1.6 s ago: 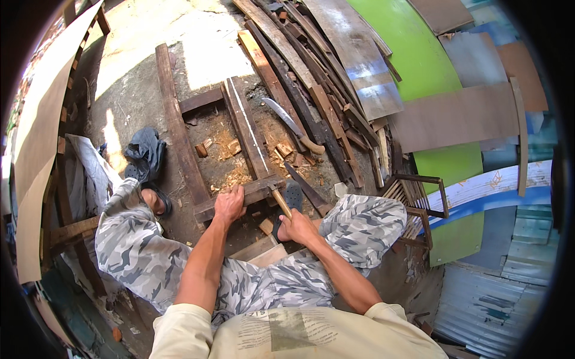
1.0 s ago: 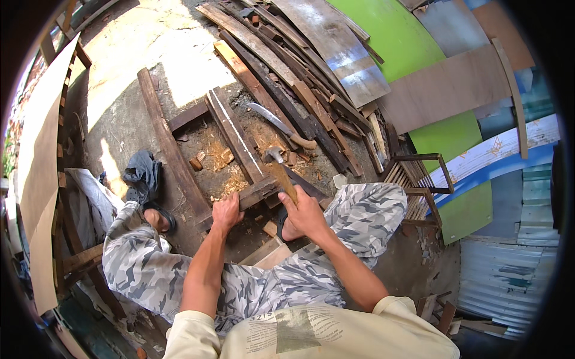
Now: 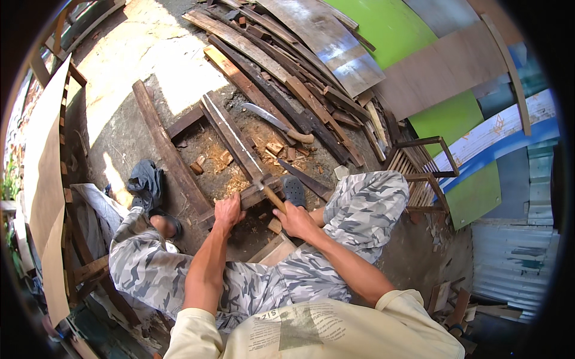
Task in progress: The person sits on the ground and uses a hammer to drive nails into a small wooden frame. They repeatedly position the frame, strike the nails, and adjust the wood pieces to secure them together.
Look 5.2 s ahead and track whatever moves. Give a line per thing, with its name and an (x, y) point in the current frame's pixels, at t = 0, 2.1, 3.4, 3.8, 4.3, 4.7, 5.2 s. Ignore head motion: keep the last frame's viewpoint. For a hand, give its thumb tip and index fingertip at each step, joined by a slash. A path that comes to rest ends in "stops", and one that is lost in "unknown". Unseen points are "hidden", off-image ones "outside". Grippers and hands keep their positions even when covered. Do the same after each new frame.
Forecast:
claw hammer with wooden handle: (271, 197) (305, 170) (270, 192) (261, 140) (256, 154) (265, 191) (271, 201)
short dark wooden crosspiece: (240, 202) (260, 187) (238, 198) (236, 205) (240, 208) stops
left hand: (243, 212)/(235, 200) (263, 205)/(251, 180) (238, 214)/(229, 195) (241, 217)/(230, 206) (245, 218)/(235, 205) stops
right hand: (274, 211)/(287, 209) (284, 181)/(287, 187) (275, 207)/(283, 200) (265, 162)/(270, 153) (262, 172)/(270, 167) (278, 195)/(283, 190) (288, 205)/(282, 192)

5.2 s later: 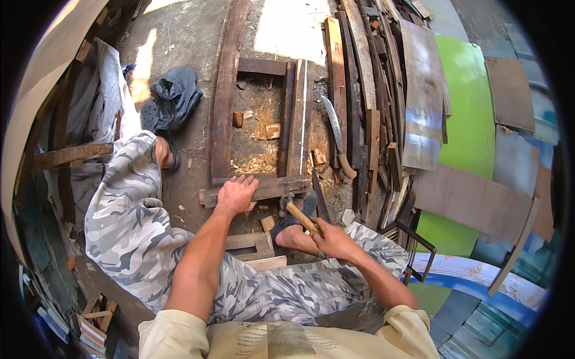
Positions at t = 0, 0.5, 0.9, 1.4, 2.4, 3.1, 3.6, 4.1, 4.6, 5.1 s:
claw hammer with wooden handle: (299, 216) (305, 194) (308, 195) (312, 167) (302, 206) (343, 203) (321, 217) (319, 217) stops
short dark wooden crosspiece: (256, 190) (255, 191) (255, 191) (256, 190) (261, 193) (266, 188) (274, 200) (272, 201) (274, 202) (267, 194)
left hand: (254, 205)/(253, 185) (254, 204)/(253, 183) (253, 204)/(255, 181) (251, 203)/(252, 180) (250, 205)/(254, 182) (248, 196)/(259, 170) (289, 200)/(293, 190) (294, 193)/(293, 189) (291, 177)/(286, 175) (291, 177)/(283, 173)
right hand: (314, 233)/(313, 215) (316, 213)/(318, 192) (317, 217)/(319, 199) (316, 205)/(323, 184) (313, 221)/(319, 204) (333, 229)/(339, 215) (310, 231)/(311, 223) (306, 230)/(310, 222) stops

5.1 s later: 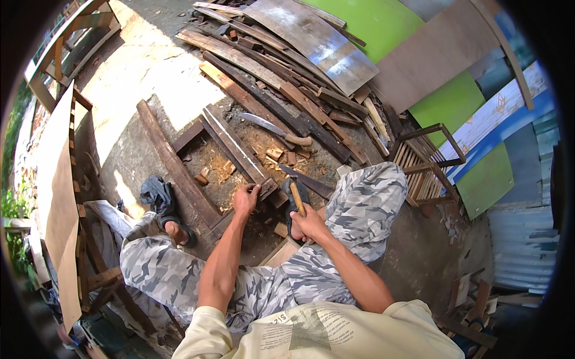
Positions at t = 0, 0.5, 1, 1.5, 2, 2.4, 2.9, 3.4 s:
claw hammer with wooden handle: (296, 197) (290, 188) (282, 169) (289, 179) (288, 180) (286, 181) (285, 183) hidden
short dark wooden crosspiece: (244, 208) (242, 208) (244, 207) (246, 207) (244, 207) (231, 197) (227, 191) (246, 197)
left hand: (257, 184)/(254, 186) (187, 186)/(203, 187) (206, 224)/(211, 237) (213, 230)/(216, 230) (210, 229)/(206, 223) (194, 218)/(201, 221) (185, 208)/(195, 220) (207, 213)/(215, 225)
right hand: (291, 213)/(300, 204) (292, 203)/(299, 197) (292, 180)/(292, 169) (301, 184)/(300, 178) (276, 186)/(282, 182) (263, 161)/(270, 168) (263, 156)/(279, 156) (269, 163)/(284, 167)

